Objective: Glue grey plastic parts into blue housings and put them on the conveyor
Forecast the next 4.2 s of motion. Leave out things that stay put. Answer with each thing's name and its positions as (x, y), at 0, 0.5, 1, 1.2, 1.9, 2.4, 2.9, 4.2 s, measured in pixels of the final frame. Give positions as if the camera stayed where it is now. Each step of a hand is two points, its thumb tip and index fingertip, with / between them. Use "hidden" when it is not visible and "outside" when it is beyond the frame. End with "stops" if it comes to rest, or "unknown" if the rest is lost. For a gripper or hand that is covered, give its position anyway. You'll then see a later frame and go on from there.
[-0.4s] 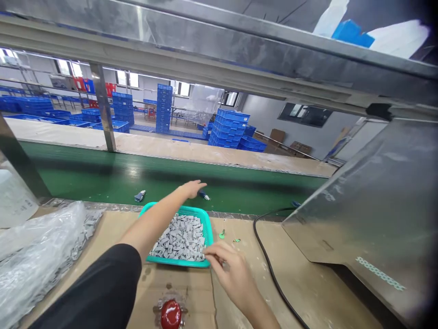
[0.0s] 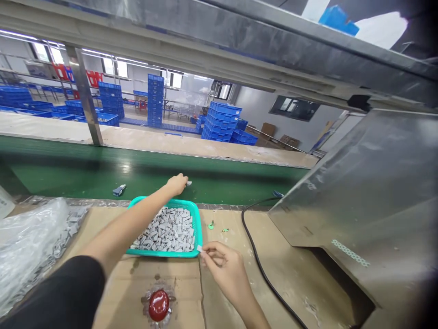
blue housing with grey tip: (187, 183) (115, 271) (85, 310) (76, 310) (67, 319) (72, 309) outside (86, 317)
small grey plastic part: (200, 249) (199, 248) (167, 294) (164, 300) (161, 296) (164, 293) (150, 300) hidden
left hand: (193, 182)/(192, 179) (134, 258)/(141, 255) (109, 295)/(114, 290) (107, 297)/(112, 292) (106, 292)/(113, 294) (102, 299)/(121, 267) outside/(113, 298) (113, 313)/(121, 310)
right hand: (202, 250)/(200, 253) (197, 251)/(200, 247) (176, 295)/(169, 292) (168, 303)/(163, 304) (164, 298)/(162, 297) (166, 296)/(165, 294) (155, 304)/(152, 299) (129, 325)/(107, 296)

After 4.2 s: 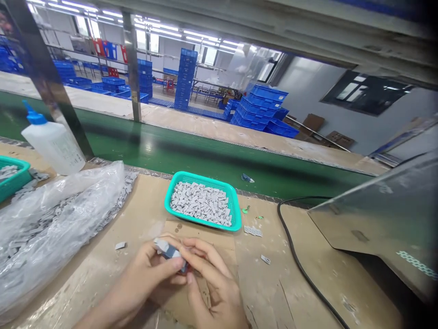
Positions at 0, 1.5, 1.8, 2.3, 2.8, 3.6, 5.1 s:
blue housing with grey tip: (171, 253) (152, 162) (152, 162) (152, 162) (152, 162) (152, 162) hidden
blue housing with grey tip: (247, 178) (224, 175) (219, 180) (160, 235) (154, 237) (152, 232) (174, 262)
small grey plastic part: hidden (265, 255) (253, 260) (231, 262) (209, 263) (207, 262) (209, 253)
left hand: (185, 257)/(187, 257) (238, 170)/(236, 168) (218, 181)/(217, 179) (158, 232)/(161, 221) (158, 234)/(165, 228) (157, 232)/(164, 227) (181, 261)/(177, 250)
right hand: (196, 270)/(182, 244) (262, 249)/(269, 255) (247, 261)/(258, 271) (230, 267)/(235, 268) (217, 264)/(208, 263) (213, 275)/(205, 280) (217, 261)/(211, 265)

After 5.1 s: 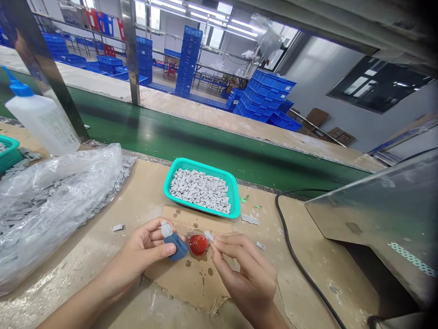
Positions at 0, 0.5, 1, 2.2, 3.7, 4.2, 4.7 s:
blue housing with grey tip: (174, 243) (173, 246) (173, 245) (167, 235) (169, 137) (95, 127) (95, 127)
small grey plastic part: (209, 236) (183, 243) (182, 246) (173, 242) hidden hidden hidden
left hand: (180, 243)/(177, 233) (182, 247)/(178, 238) (180, 249)/(178, 238) (175, 235)/(178, 219) (166, 141)/(160, 146) (252, 158)/(251, 154) (299, 181)/(296, 177)
right hand: (217, 244)/(211, 248) (195, 252)/(189, 260) (195, 261)/(183, 264) (182, 264)/(173, 254) (215, 191)/(211, 189) (238, 213)/(232, 211) (242, 221)/(236, 216)

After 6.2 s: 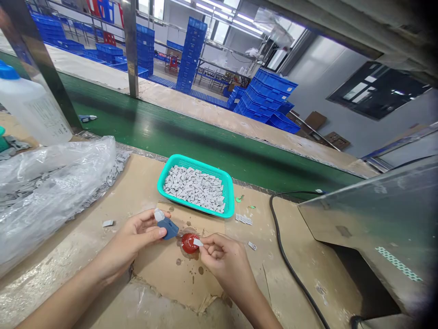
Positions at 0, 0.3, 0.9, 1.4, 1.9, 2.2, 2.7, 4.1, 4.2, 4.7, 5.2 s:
blue housing with grey tip: (166, 226) (167, 228) (168, 237) (167, 241) (157, 233) (140, 219) (147, 176) (151, 140) stops
blue housing with grey tip: (319, 191) (319, 191) (319, 191) (319, 191) (319, 191) (319, 191) (319, 191) (319, 191) (319, 191) (319, 191) (297, 192)
small grey plastic part: (198, 242) (201, 240) (202, 239) (180, 245) hidden hidden hidden hidden hidden hidden hidden
small grey plastic part: hidden hidden hidden hidden hidden hidden hidden (271, 210) (281, 215) (293, 239) (303, 242)
small grey plastic part: hidden hidden hidden hidden hidden hidden hidden (154, 220) (174, 223) (242, 231) (280, 236)
left hand: (169, 226)/(172, 216) (168, 224)/(174, 210) (172, 241)/(174, 231) (173, 249)/(176, 237) (166, 236)/(165, 225) (144, 211)/(146, 198) (154, 177)/(155, 163) (153, 212)/(158, 202) (176, 214)/(179, 210) (271, 234)/(267, 235) (267, 187)/(267, 182)
right hand: (203, 247)/(198, 248) (206, 244)/(199, 246) (207, 243)/(203, 245) (184, 251)/(180, 248) (172, 257)/(161, 224) (213, 212)/(218, 184) (206, 190)/(207, 184) (270, 208)/(273, 198) (279, 215)/(278, 207) (290, 237)/(286, 228) (303, 243)/(297, 233)

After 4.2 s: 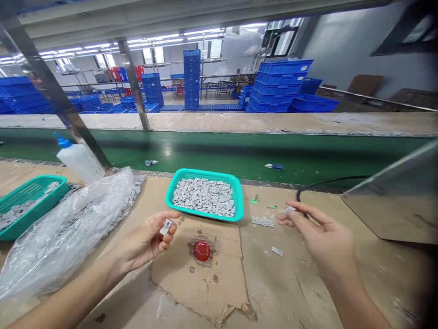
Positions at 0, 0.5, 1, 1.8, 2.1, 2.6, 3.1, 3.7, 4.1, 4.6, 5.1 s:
blue housing with grey tip: (274, 166) (274, 166) (259, 172) (209, 189) (167, 222) (171, 235) (169, 235) (163, 244) (161, 245) (165, 248) (164, 252)
small grey plastic part: (289, 210) (326, 239) (334, 240) (297, 242) (237, 247) (211, 245) (204, 247) (202, 249) (202, 249) (199, 242) hidden
small grey plastic part: (166, 227) (242, 232) (302, 236) hidden hidden hidden hidden hidden hidden hidden hidden
left hand: (164, 218)/(174, 216) (292, 235)/(289, 237) (282, 183)/(281, 178) (211, 192)/(222, 173) (168, 227)/(172, 209) (170, 237)/(179, 224) (169, 238)/(178, 228) (172, 247)/(176, 245) (173, 251)/(166, 249) (174, 255)/(174, 250) (173, 261)/(172, 255)
right hand: (285, 210)/(286, 203) (320, 237)/(315, 227) (333, 241)/(326, 231) (295, 245)/(292, 235) (237, 249)/(236, 242) (211, 249)/(212, 245) (213, 251)/(204, 251) (211, 257)/(201, 254) (212, 257)/(201, 253) (208, 250)/(199, 251) (182, 259)/(171, 256)

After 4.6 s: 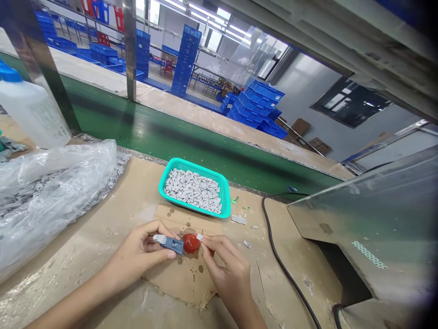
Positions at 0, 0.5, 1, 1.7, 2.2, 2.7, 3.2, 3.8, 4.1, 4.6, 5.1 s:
blue housing with grey tip: (170, 243) (172, 248) (167, 239) hidden (176, 168) (177, 144) (108, 141) stops
blue housing with grey tip: (292, 189) (292, 189) (292, 189) (292, 189) (292, 189) (292, 189) (292, 189) (260, 178) (288, 177) (199, 223) (162, 230)
small grey plastic part: hidden hidden hidden hidden hidden hidden hidden (252, 222) (255, 238) (223, 237) (208, 242)
left hand: (178, 250)/(174, 243) (180, 257)/(175, 250) (170, 235)/(178, 219) (155, 217)/(167, 217) (155, 168)/(155, 164) (157, 143)/(154, 142) (230, 162)/(229, 159) (238, 177)/(236, 173) (251, 171)/(249, 167) (169, 212)/(172, 199) (162, 230)/(172, 217)
right hand: (208, 245)/(200, 245) (188, 255)/(179, 253) (181, 268)/(166, 247) (226, 258)/(217, 245) (205, 195)/(203, 190) (215, 198)/(207, 195) (226, 204)/(219, 199) (252, 221)/(247, 214) (255, 236)/(250, 224) (223, 241)/(221, 233) (208, 246)/(209, 239)

